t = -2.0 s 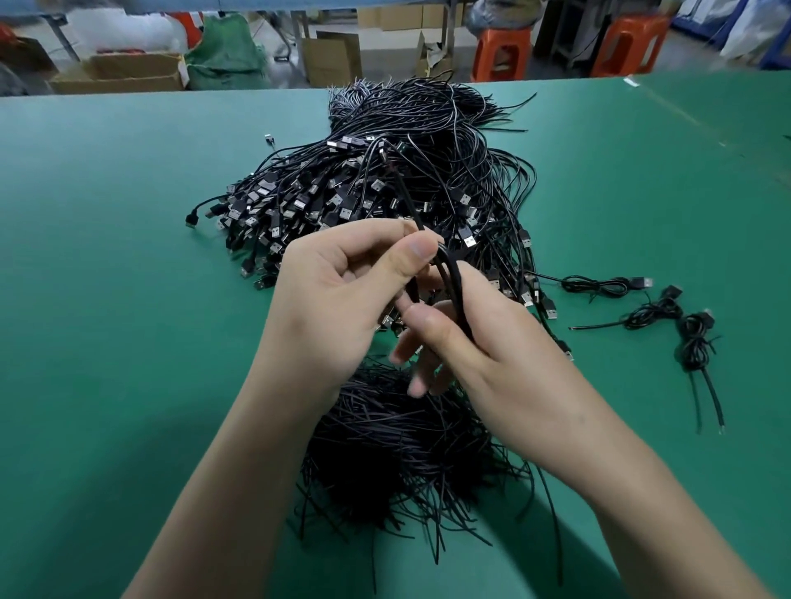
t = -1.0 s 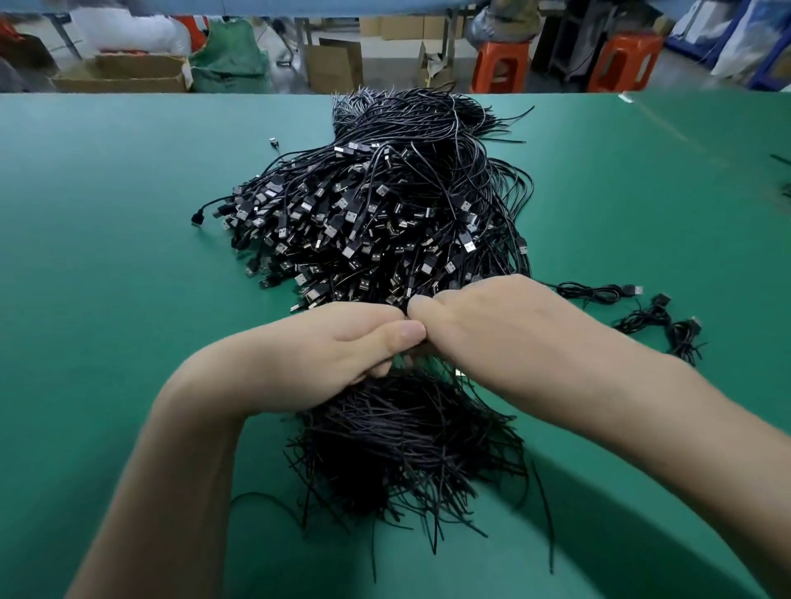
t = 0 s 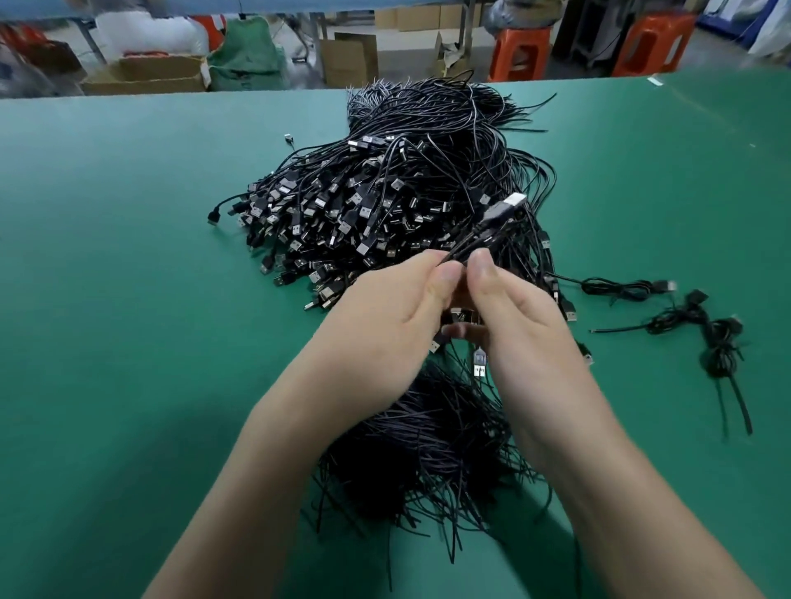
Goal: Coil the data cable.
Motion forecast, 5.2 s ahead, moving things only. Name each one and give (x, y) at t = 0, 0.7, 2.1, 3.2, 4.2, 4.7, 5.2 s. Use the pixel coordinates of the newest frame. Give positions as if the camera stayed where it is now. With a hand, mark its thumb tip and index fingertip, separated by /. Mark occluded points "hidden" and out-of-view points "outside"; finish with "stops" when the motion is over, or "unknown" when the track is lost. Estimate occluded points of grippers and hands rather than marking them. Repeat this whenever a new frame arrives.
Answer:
black USB data cable: (467, 245) (472, 230) (482, 230) (460, 238) (437, 245) (436, 263) (464, 247)
black twist tie: hidden hidden (410, 337) (428, 287) (451, 259) (459, 268) (465, 266)
left hand: (455, 255)/(453, 310) (469, 303)/(465, 303) (420, 305)/(416, 315) (429, 281)/(457, 244) (439, 254)/(444, 290) (438, 252)/(442, 293) (454, 263)/(466, 258)
right hand: (472, 256)/(420, 299) (472, 244)/(441, 268) (471, 245)/(459, 271) (454, 257)/(443, 298) (442, 275)/(457, 324) (449, 274)/(458, 248) (473, 255)/(481, 264)

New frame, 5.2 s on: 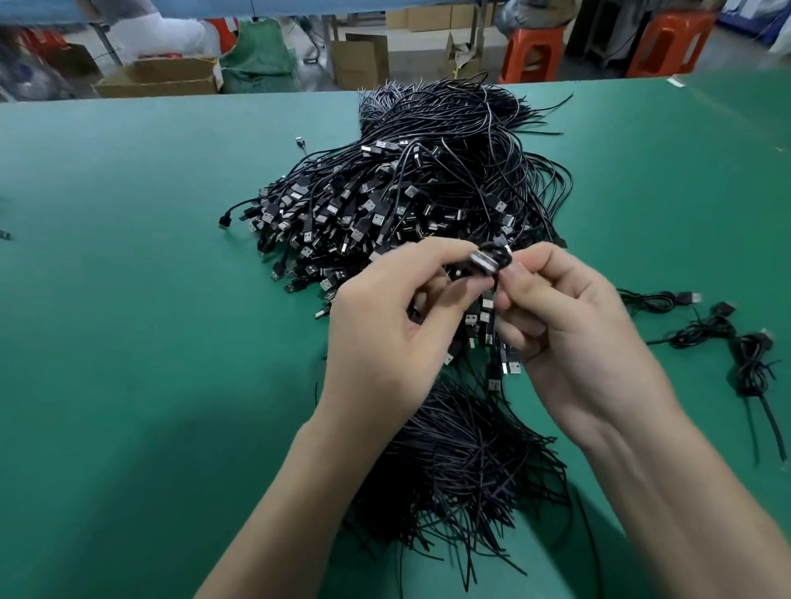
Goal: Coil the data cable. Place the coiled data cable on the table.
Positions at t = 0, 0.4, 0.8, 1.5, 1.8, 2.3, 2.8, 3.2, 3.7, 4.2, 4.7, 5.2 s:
black USB data cable: (484, 262) (486, 267) (510, 301) (489, 283) (498, 269) (496, 265) (506, 297) (487, 285) (499, 293) (675, 297) (684, 298) (684, 298)
black USB data cable: hidden hidden hidden hidden hidden hidden hidden hidden hidden hidden (433, 208) (526, 234)
left hand: (474, 278)/(486, 273) (478, 292)/(454, 227) (474, 299)/(495, 272) (481, 295)/(487, 250) (478, 296)/(494, 243) (491, 305)/(465, 233) (458, 302)/(498, 273) (482, 307)/(465, 254) (478, 310)/(479, 244) (420, 231)/(413, 211) (432, 239)/(436, 241) (452, 261)/(470, 218)
right hand: (494, 270)/(504, 281) (495, 262)/(506, 277) (498, 275)/(510, 282) (495, 268)/(506, 282) (499, 273)/(503, 281) (498, 264)/(507, 277) (500, 296)/(487, 287) (496, 284)/(498, 291) (472, 277)/(469, 285) (648, 302)/(690, 281) (544, 249)/(514, 264) (533, 252)/(526, 283)

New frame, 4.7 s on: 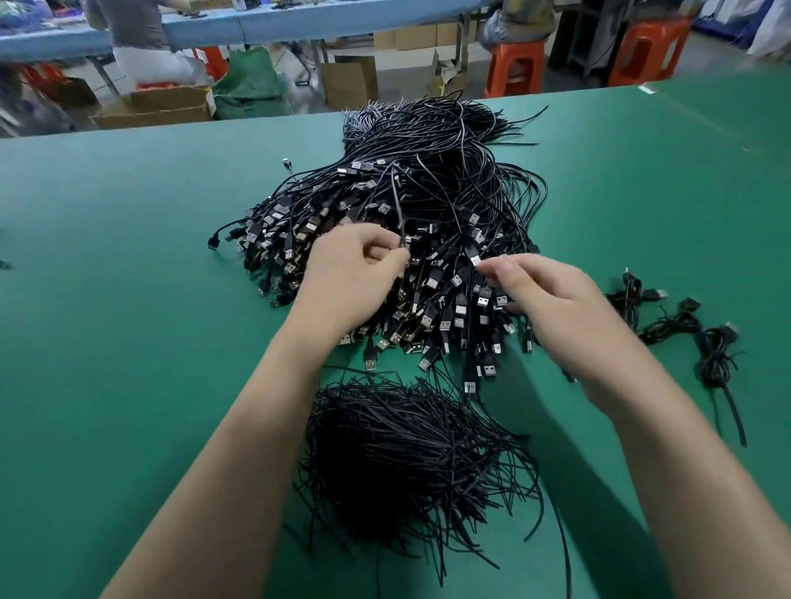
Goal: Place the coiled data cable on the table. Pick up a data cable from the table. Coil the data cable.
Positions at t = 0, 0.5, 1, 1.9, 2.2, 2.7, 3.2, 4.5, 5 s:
black USB data cable: (400, 222) (468, 244) (449, 264) (483, 295) (528, 231) (523, 277) (423, 320) (399, 329) (405, 312)
left hand: (401, 251)/(405, 253) (406, 271)/(423, 231) (439, 298)/(473, 300) (426, 279)/(469, 277) (468, 314)/(462, 331) (469, 326)/(476, 344) (423, 295)/(416, 283) (387, 247)/(374, 281) unknown
right hand: (499, 256)/(475, 271) (479, 260)/(468, 288) (491, 249)/(497, 324) (473, 242)/(440, 295) (498, 238)/(461, 270) (532, 209)/(469, 237) (404, 334)/(394, 388) (399, 308)/(369, 363) (396, 320)/(439, 338)

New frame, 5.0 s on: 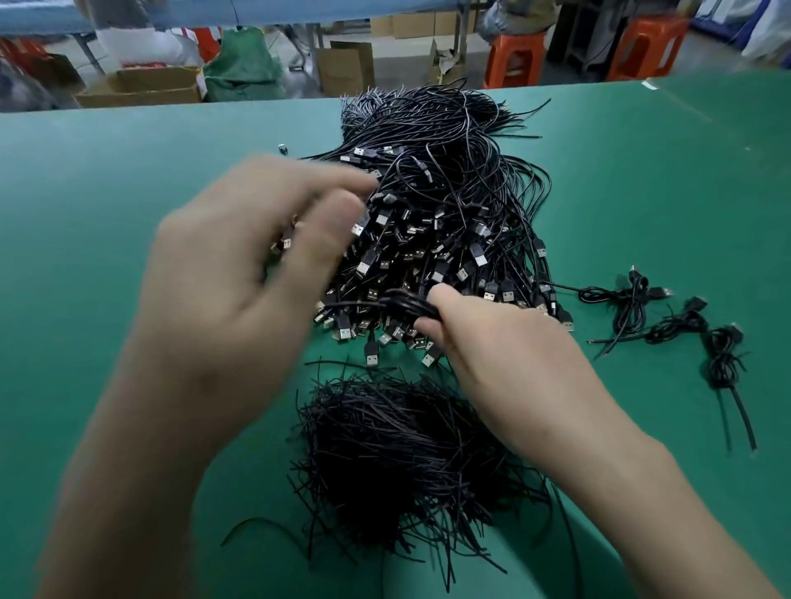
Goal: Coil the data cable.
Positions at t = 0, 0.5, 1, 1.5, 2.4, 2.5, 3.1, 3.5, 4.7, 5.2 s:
black USB data cable: (418, 306) (430, 337) (432, 253) (477, 256) (454, 307) (447, 303) (445, 271) (457, 265) (447, 271) (454, 269)
black twist tie: hidden hidden hidden hidden hidden hidden hidden hidden (421, 314) (446, 300)
right hand: (409, 315)/(452, 335) (405, 339)/(420, 350) (451, 267)/(418, 276) (467, 258)/(475, 317) (450, 291)/(436, 362) (446, 282)/(448, 356) (451, 281)/(462, 337) (463, 278)/(477, 336) (453, 282)/(463, 337) (460, 279)/(474, 325)

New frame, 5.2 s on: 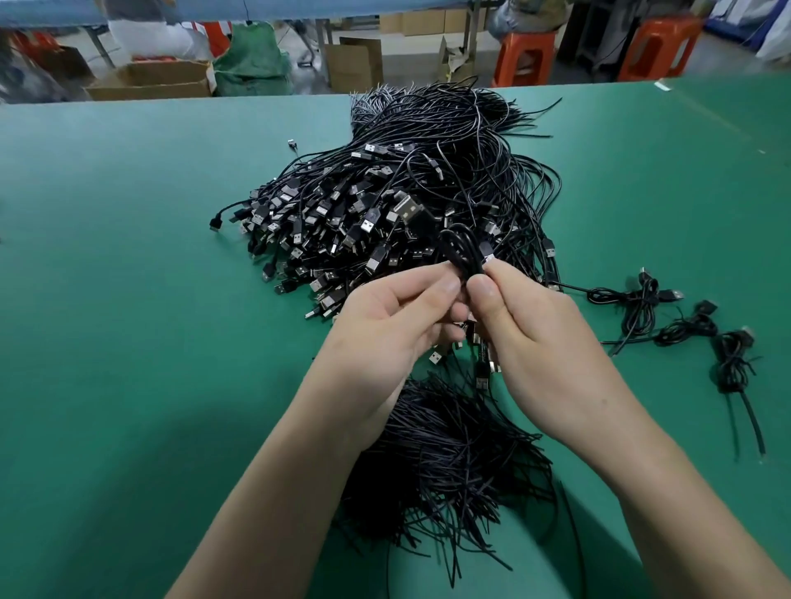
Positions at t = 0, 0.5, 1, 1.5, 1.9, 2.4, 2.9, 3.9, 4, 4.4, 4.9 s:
black USB data cable: (467, 266) (460, 269) (480, 254) (472, 264) (464, 269) (474, 301) (487, 267) (513, 297) (505, 292) (495, 276) (496, 312)
black twist tie: (457, 296) (456, 301) (467, 275) (482, 280) (485, 281) (476, 298) hidden hidden hidden (496, 281) (490, 285)
left hand: (456, 286)/(482, 283) (451, 290)/(469, 279) (464, 287)/(494, 264) (476, 285)/(489, 307) (464, 281)/(493, 311) (466, 299)/(469, 327) (475, 281)/(497, 271) (480, 300)/(513, 268) (484, 286)/(515, 277) (488, 307)/(496, 253) (483, 288)/(498, 301)
right hand: (473, 276)/(486, 322) (467, 282)/(489, 334) (485, 265)/(497, 323) (479, 287)/(495, 346) (473, 286)/(482, 354) (465, 293)/(493, 296) (496, 267)/(506, 277) (500, 283)/(526, 283) (508, 260)/(532, 279) (510, 255)/(527, 278) (503, 254)/(524, 283)

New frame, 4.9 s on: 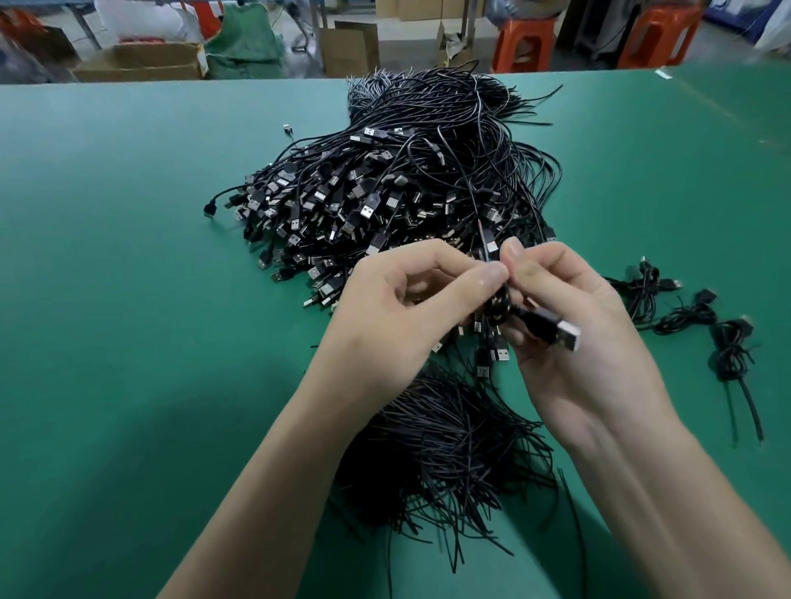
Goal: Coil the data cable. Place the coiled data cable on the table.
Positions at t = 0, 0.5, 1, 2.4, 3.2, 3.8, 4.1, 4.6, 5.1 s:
black USB data cable: (501, 299) (491, 268) (498, 292) (497, 264) (609, 282) hidden hidden hidden hidden
black USB data cable: hidden hidden hidden hidden hidden (498, 182) (473, 174) (466, 172) (476, 176)
left hand: (487, 274)/(503, 287) (489, 302)/(494, 256) (461, 269)/(493, 271) (484, 282)/(479, 252) (460, 176)/(457, 146) (479, 199)/(505, 195) (459, 212)/(464, 207) (511, 222)/(474, 218) (481, 192)/(481, 188)
right hand: (509, 240)/(530, 269) (511, 257)/(528, 272) (506, 244)/(529, 270) (490, 235)/(486, 257) (580, 316)/(602, 293) (574, 213)/(501, 245) (548, 226)/(500, 249) (600, 217)/(557, 234) (594, 218)/(548, 239)

